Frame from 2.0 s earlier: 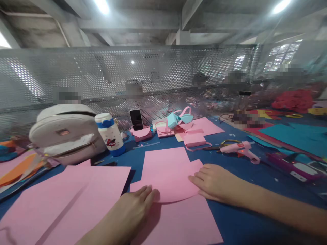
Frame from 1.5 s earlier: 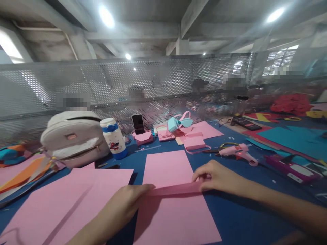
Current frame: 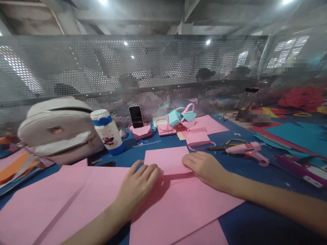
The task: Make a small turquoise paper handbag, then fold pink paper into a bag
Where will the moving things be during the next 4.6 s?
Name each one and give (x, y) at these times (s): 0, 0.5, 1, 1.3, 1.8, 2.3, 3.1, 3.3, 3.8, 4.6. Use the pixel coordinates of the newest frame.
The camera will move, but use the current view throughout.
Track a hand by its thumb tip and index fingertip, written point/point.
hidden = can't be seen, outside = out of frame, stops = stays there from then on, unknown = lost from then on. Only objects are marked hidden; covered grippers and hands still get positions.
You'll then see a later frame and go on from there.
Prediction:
pink paper sheet: (179, 199) (179, 194) (176, 190) (176, 190) (175, 191) (171, 190) (171, 190) (170, 189) (174, 195) (175, 196)
left hand: (154, 175)/(159, 172) (163, 201)/(168, 178) (163, 202)/(168, 181) (162, 199)/(169, 182) (148, 188)/(158, 183) (141, 182)/(155, 184) (145, 184)/(159, 178) (139, 174)/(151, 165) (160, 208)/(164, 188) (158, 209)/(163, 191)
right hand: (191, 164)/(187, 167) (185, 190)/(172, 171) (187, 183)/(173, 177) (189, 189)/(171, 182) (188, 185)/(172, 182) (185, 186)/(173, 176) (185, 185)/(172, 177) (184, 186)/(172, 180) (185, 184)/(173, 175) (186, 189)/(172, 181)

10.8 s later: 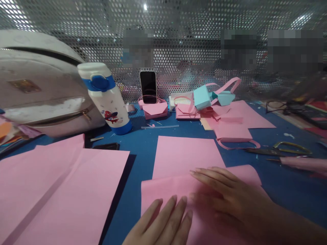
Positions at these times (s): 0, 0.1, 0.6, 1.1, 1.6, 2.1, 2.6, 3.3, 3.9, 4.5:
pink paper sheet: (203, 218) (204, 218) (206, 224) (210, 230) (210, 230) (212, 234) (208, 227) (205, 222) (210, 224) (211, 222)
right hand: (212, 212)/(195, 198) (211, 211)/(193, 196) (204, 202)/(183, 190) (186, 193)/(171, 180) (156, 196)/(144, 185) (165, 198)/(152, 181) (219, 183)/(203, 169) (249, 184)/(241, 160) (230, 192)/(225, 171) (238, 193)/(239, 193)

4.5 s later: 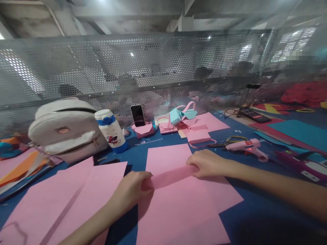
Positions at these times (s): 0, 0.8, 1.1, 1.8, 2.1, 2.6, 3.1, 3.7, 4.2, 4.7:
pink paper sheet: (181, 193) (185, 202) (186, 204) (185, 206) (185, 206) (189, 200) (186, 205) (188, 204) (188, 197) (184, 200)
left hand: (147, 188)/(149, 187) (169, 228)/(169, 196) outside/(173, 197) outside/(152, 211) outside/(157, 208) (217, 239)/(207, 196) outside/(157, 224) (163, 229)/(166, 211) outside/(184, 199) (156, 236)/(156, 198)
right hand: (196, 172)/(197, 172) (189, 215)/(176, 187) (189, 222)/(175, 189) (228, 204)/(216, 177) (229, 204)/(216, 177) (229, 205)/(215, 176) (229, 206)/(215, 177) (221, 213)/(210, 175) (198, 221)/(186, 183) (219, 209)/(208, 176)

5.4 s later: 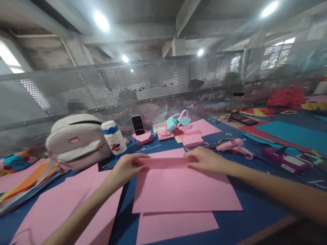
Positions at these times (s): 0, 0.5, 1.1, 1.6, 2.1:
pink paper sheet: (176, 182) (180, 177) (180, 171) (175, 191) (173, 190)
left hand: (150, 166)/(151, 159) (171, 182)/(171, 176) (151, 187)/(136, 161) (160, 206)/(159, 210) (156, 200)/(157, 207)
right hand: (189, 164)/(188, 166) (192, 178)/(177, 148) (199, 167)/(180, 166) (191, 189)/(183, 181) (196, 181)/(197, 188)

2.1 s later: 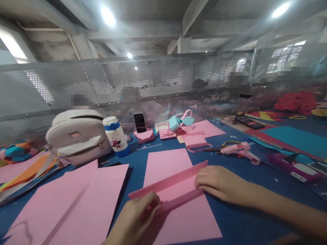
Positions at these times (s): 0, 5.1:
pink paper sheet: (175, 193) (172, 182)
right hand: (199, 185)/(201, 192) (182, 199)/(167, 182)

